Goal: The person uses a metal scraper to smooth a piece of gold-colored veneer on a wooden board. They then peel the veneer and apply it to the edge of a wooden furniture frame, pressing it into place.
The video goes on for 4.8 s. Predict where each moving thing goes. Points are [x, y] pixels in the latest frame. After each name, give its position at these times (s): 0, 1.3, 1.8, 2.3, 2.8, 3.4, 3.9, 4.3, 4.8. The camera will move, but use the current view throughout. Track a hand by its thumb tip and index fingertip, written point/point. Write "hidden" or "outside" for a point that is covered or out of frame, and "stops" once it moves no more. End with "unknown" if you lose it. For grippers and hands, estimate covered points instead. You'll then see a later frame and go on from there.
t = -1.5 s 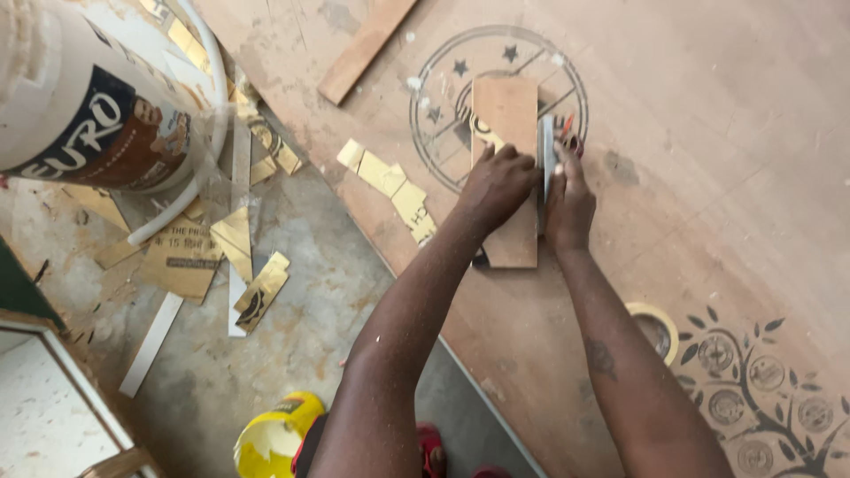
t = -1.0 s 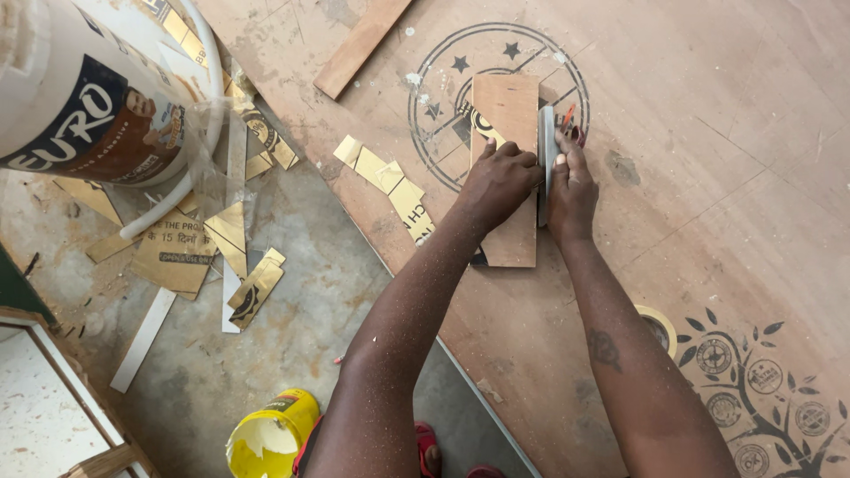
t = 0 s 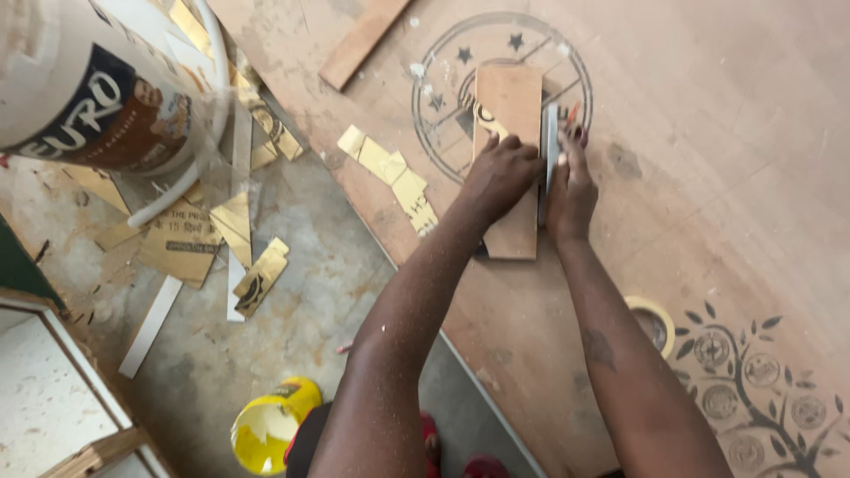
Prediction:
small metal hand plane (scraper): [555, 151] [555, 151] [557, 153] [556, 151] [555, 158] [557, 170] [555, 155] [556, 167] [559, 152]

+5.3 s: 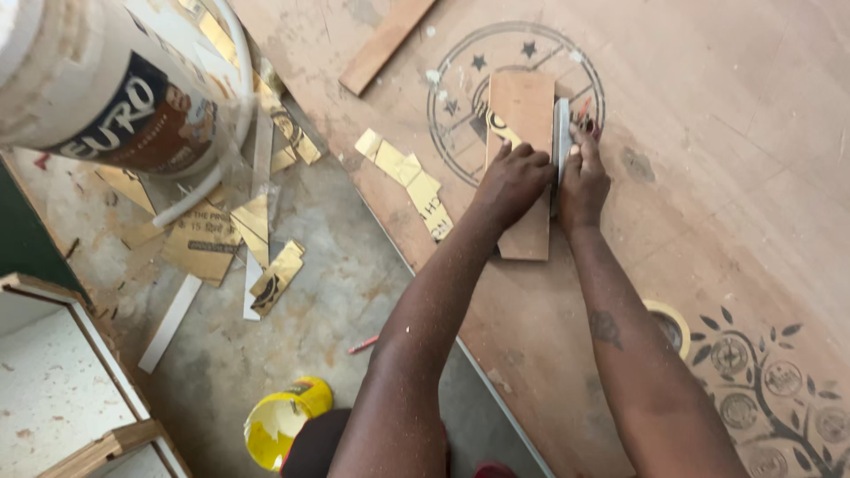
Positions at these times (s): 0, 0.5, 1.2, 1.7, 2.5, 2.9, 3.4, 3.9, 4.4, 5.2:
small metal hand plane (scraper): [566, 143] [568, 146] [567, 164] [568, 178] [567, 154] [569, 149] [568, 151] [569, 154] [568, 149] [569, 138]
right hand: [578, 152]/[576, 129] [580, 159]/[579, 138] [579, 163]/[577, 141] [577, 183]/[578, 159] [578, 157]/[576, 138] [580, 152]/[578, 132] [578, 159]/[575, 138] [579, 158]/[575, 135] [579, 153]/[577, 131] [579, 143]/[577, 123]

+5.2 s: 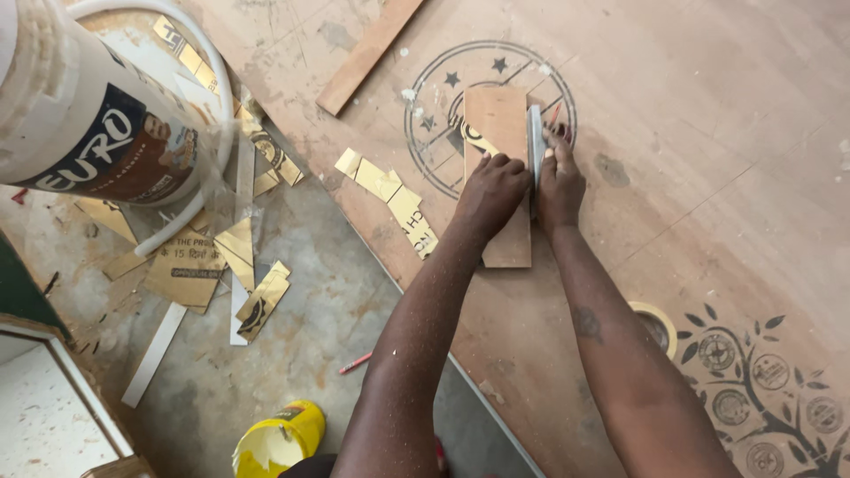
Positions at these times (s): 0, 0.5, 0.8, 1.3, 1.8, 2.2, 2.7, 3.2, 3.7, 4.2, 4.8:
small metal hand plane (scraper): [541, 149] [541, 181] [544, 200] [540, 154] [538, 152] [542, 186] [538, 153] [542, 192] [536, 152] [540, 185] [541, 153]
right hand: [550, 153]/[547, 133] [551, 181]/[551, 161] [555, 206]/[554, 183] [552, 159]/[548, 138] [551, 157]/[547, 138] [556, 193]/[555, 169] [550, 155]/[545, 135] [553, 190]/[549, 170] [549, 157]/[544, 137] [551, 184]/[548, 163] [553, 158]/[549, 139]

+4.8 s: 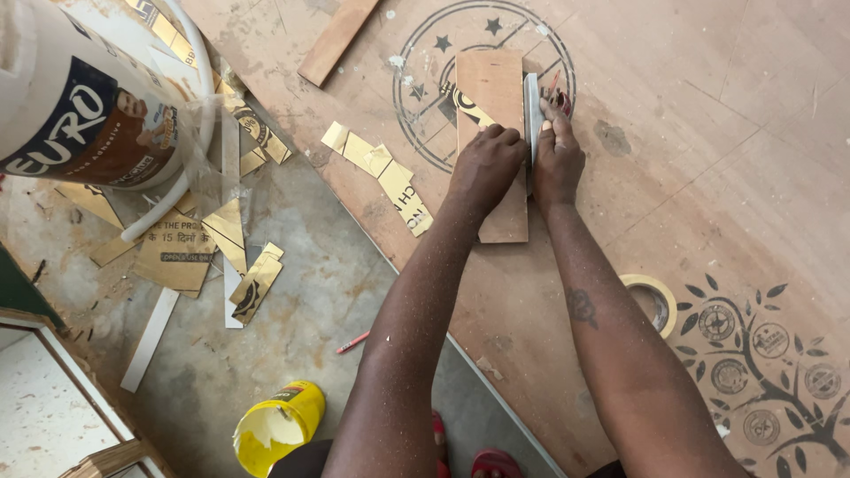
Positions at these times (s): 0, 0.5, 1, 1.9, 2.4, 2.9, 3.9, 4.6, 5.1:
small metal hand plane (scraper): [538, 119] [535, 128] [537, 158] [539, 199] [579, 167] [545, 170] stops
gold veneer strip with black print: [473, 112] [474, 115] [472, 113] [573, 253] [678, 395] [780, 461] outside [723, 413] [714, 437]
left hand: [513, 157]/[518, 153] [514, 159]/[517, 158] [513, 159]/[520, 154] [584, 256]/[569, 207] [725, 370]/[705, 279] outside outside [834, 407]/[823, 301] [839, 436]/[825, 326]
right hand: [551, 125]/[547, 104] [549, 130]/[546, 106] [551, 170]/[547, 145] [558, 192]/[565, 190] [619, 182]/[603, 166] outside outside outside outside

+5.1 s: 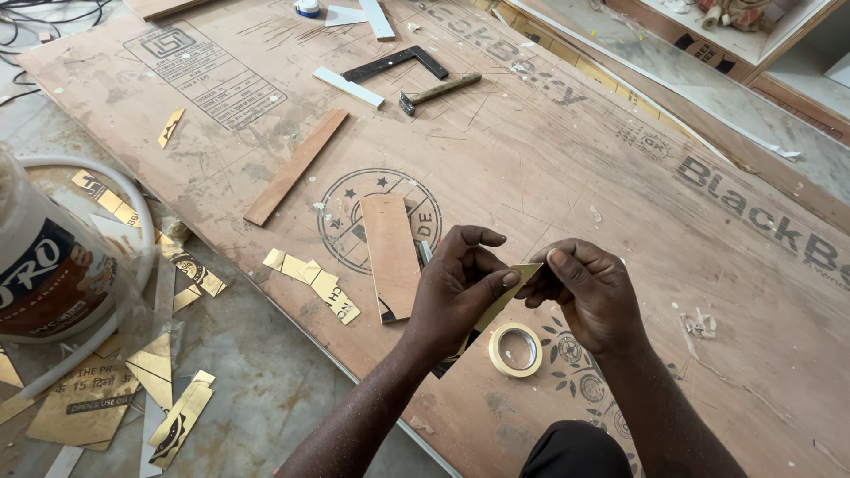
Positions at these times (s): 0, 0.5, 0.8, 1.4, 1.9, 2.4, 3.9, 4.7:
gold veneer strip with black print: [494, 307] [514, 289] [516, 290] [514, 287] [474, 263] [99, 405] hidden hidden
left hand: [512, 273]/[499, 241] [513, 276]/[499, 245] [514, 279]/[500, 246] [512, 275]/[497, 242] [466, 258]/[457, 231] [63, 448]/[42, 439] unknown
right hand: [560, 253]/[540, 264] [550, 271]/[549, 262] [551, 272]/[551, 266] [563, 262]/[555, 257] [498, 253]/[489, 243] [152, 367]/[150, 359] unknown

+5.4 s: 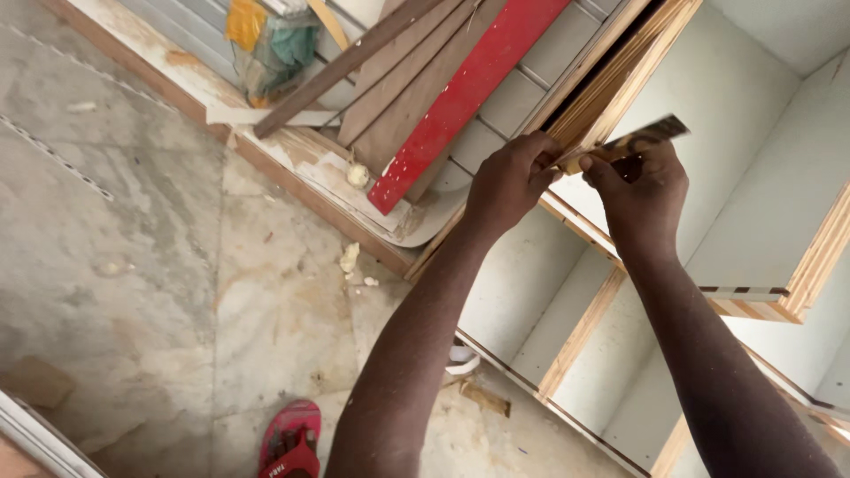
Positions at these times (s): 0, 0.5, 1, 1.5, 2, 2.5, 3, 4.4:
gold veneer strip with black print: [622, 146] [612, 146] [579, 156] [563, 148] [558, 149] [555, 150] [560, 148] [560, 144]
left hand: [561, 163]/[559, 145] [547, 167]/[543, 160] [543, 171]/[541, 164] [530, 162]/[528, 169] [524, 165]/[523, 171] [525, 165]/[527, 165] [523, 169]/[530, 163] [520, 159]/[523, 160]
right hand: [589, 155]/[612, 153] [593, 148]/[654, 98] [598, 161]/[628, 134] [608, 167]/[598, 163] [592, 167]/[589, 159] [576, 157]/[575, 138] [581, 162]/[585, 141] [575, 167]/[591, 143]

